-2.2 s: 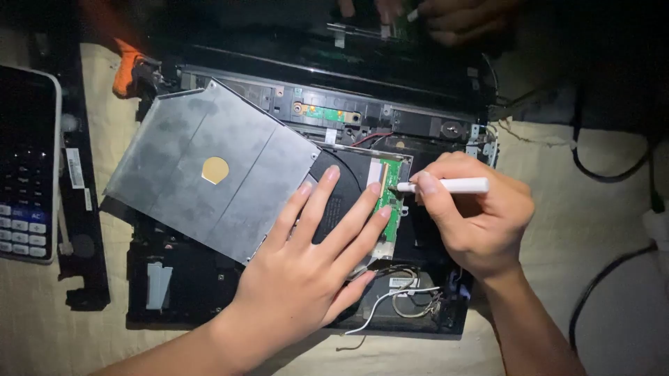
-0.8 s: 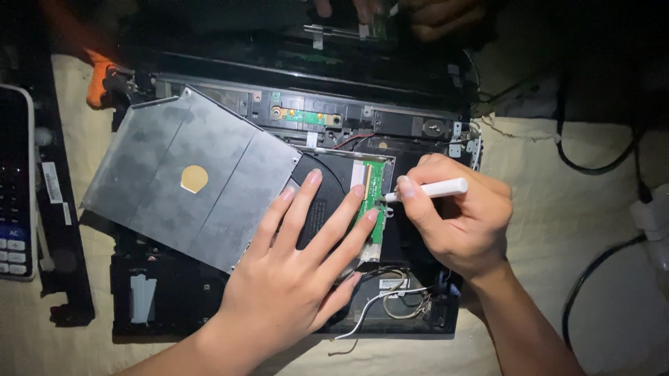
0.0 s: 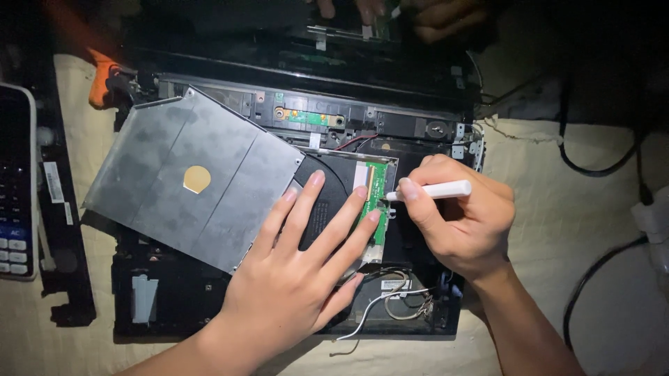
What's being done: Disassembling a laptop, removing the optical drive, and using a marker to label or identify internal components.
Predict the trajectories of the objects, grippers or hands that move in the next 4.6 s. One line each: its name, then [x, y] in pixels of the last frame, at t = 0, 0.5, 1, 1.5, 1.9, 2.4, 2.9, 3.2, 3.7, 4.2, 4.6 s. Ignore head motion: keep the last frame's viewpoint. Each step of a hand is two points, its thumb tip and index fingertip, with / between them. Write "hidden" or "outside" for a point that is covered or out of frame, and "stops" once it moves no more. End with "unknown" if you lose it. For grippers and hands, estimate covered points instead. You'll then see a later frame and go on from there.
white pen-shaped tool: [430, 191] [426, 200] [424, 202] [426, 201] [427, 203] [424, 205] [425, 212] [425, 211] [416, 208] [428, 197] [418, 199]
left hand: [365, 274]/[376, 213] [369, 273]/[383, 219] [367, 269]/[380, 220] [366, 271]/[381, 221] [366, 271]/[381, 220] [366, 272]/[379, 218] [366, 275]/[381, 217] [365, 274]/[381, 217] [364, 273]/[382, 214] [360, 268]/[351, 227] [357, 260]/[351, 236]
right hand: [404, 182]/[408, 193] [400, 190]/[403, 200] [398, 192]/[403, 202] [398, 190]/[405, 200] [402, 189]/[405, 204] [396, 192]/[402, 203] [397, 195]/[404, 206] [399, 196]/[403, 203] [382, 213]/[389, 205] [402, 201]/[406, 201] [389, 196]/[397, 203]

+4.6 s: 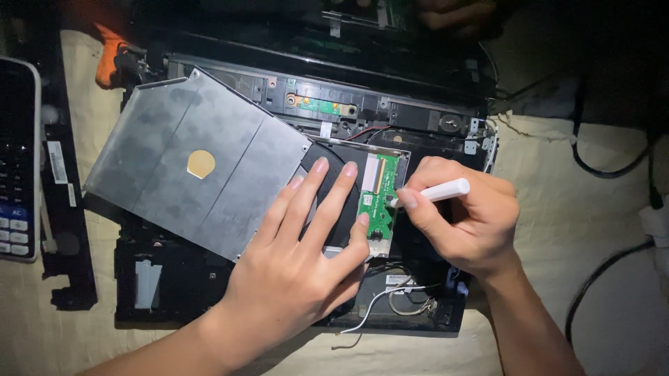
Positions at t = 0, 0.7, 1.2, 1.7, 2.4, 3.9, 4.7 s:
white pen-shaped tool: [432, 194] [433, 191] [430, 195] [429, 197] [424, 198] [432, 194] [423, 205]
left hand: [366, 254]/[361, 229] [368, 251]/[356, 240] stops
right hand: [402, 190]/[410, 197] [403, 190]/[407, 198] [400, 194]/[406, 201] [401, 197]/[401, 199] [397, 200]/[397, 202] [402, 195]/[407, 203] [393, 207]/[394, 207]

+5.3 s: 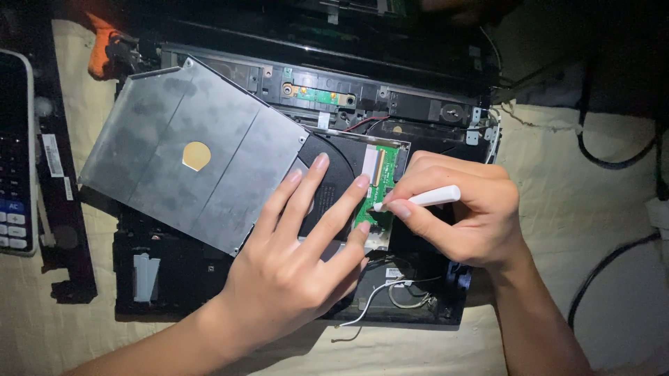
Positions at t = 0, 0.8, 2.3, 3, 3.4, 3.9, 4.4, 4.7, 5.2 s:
right hand: [389, 201]/[391, 203] [389, 206]/[391, 208] [389, 206]/[395, 209] [392, 202]/[402, 209] [393, 196]/[403, 209] [387, 210]/[397, 214] [386, 206]/[399, 214] stops

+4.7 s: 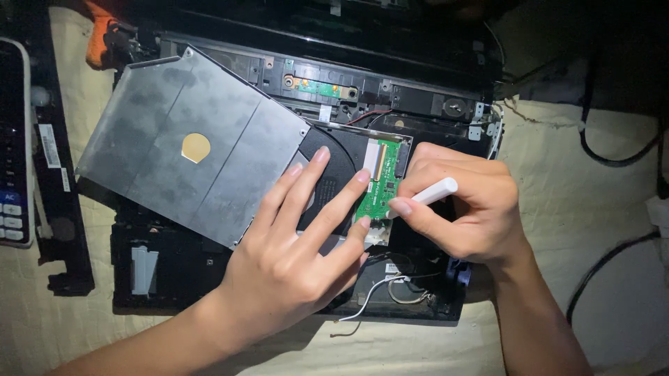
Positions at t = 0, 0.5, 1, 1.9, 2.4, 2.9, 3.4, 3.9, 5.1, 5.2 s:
white pen-shaped tool: [426, 196] [428, 195] [432, 194] [435, 189] [436, 191] [435, 196] [436, 199] [430, 199] [466, 256] [470, 263]
silver metal optical drive cover: [193, 147] [193, 147] [193, 147] [193, 147] [193, 147] [193, 147] [172, 135] [135, 137] [210, 221] [237, 194]
left hand: [368, 243]/[359, 228] [367, 245]/[361, 228] [369, 244]/[359, 228] [369, 242]/[360, 228] [366, 245]/[358, 232] [369, 281]/[349, 224] [233, 185]/[235, 165] [211, 200]/[178, 105] unknown
right hand: [391, 199]/[403, 206] [392, 196]/[404, 207] [396, 193]/[406, 202] [399, 185]/[408, 196] [401, 190]/[408, 202] [400, 196]/[412, 207] [400, 199]/[412, 215] [399, 206]/[402, 216] [383, 303]/[359, 259] [450, 295]/[411, 202]

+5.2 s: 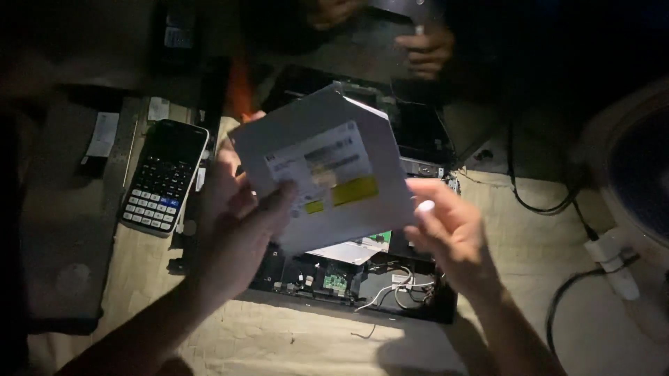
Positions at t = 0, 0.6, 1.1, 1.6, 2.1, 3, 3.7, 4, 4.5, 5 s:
white pen-shaped tool: [424, 211] [440, 196] [423, 206] [444, 185] [437, 197] [415, 214] [419, 192] [426, 187] stops
silver metal optical drive cover: [322, 172] [362, 209] [353, 217] [349, 219] [356, 210] [355, 213] [361, 201] [373, 173] [362, 181] [364, 187]
left hand: [290, 193]/[260, 127] [336, 221]/[311, 150] [332, 272]/[355, 178] [333, 269]/[355, 188] [339, 258]/[364, 183] [337, 262]/[366, 186] [350, 218]/[378, 176] [369, 163]/[381, 182] [327, 174]/[345, 156] [328, 167]/[340, 159]
right hand: [413, 216]/[396, 191] [405, 213]/[397, 206] [391, 223]/[378, 192] [416, 185]/[409, 183] [413, 232]/[409, 174] [396, 264]/[399, 182] [411, 203]/[399, 176] [409, 186]/[402, 175] [410, 188]/[402, 175] [403, 202]/[401, 177]

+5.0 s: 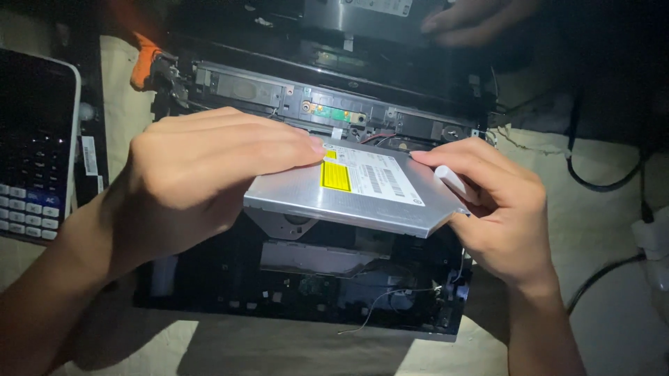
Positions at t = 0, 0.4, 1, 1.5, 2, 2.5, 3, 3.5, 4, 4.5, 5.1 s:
white pen-shaped tool: [454, 183] [456, 183] [444, 195] [447, 199] [472, 182] [469, 184] [463, 185] stops
silver metal optical drive cover: [355, 186] [358, 186] [345, 212] [332, 221] [343, 225] [345, 220] [346, 209] [351, 204] [348, 197] [346, 194] [343, 195]
left hand: [290, 170]/[311, 154] [281, 166]/[307, 158] [288, 226]/[309, 201] [307, 310]/[346, 205] [310, 288]/[372, 190] [306, 271]/[361, 195] [320, 259]/[347, 178] [320, 257]/[363, 150] [320, 258]/[358, 147] [316, 256]/[358, 143] [351, 289]/[361, 142]
right hand: [415, 201]/[417, 160] [428, 191]/[419, 158] [420, 218]/[410, 175] [412, 220]/[407, 176] [430, 190]/[427, 145] [428, 193]/[421, 154] [425, 195]/[416, 152] [424, 197]/[417, 147] [422, 195]/[414, 149] [423, 196]/[415, 151] [426, 187]/[416, 152]

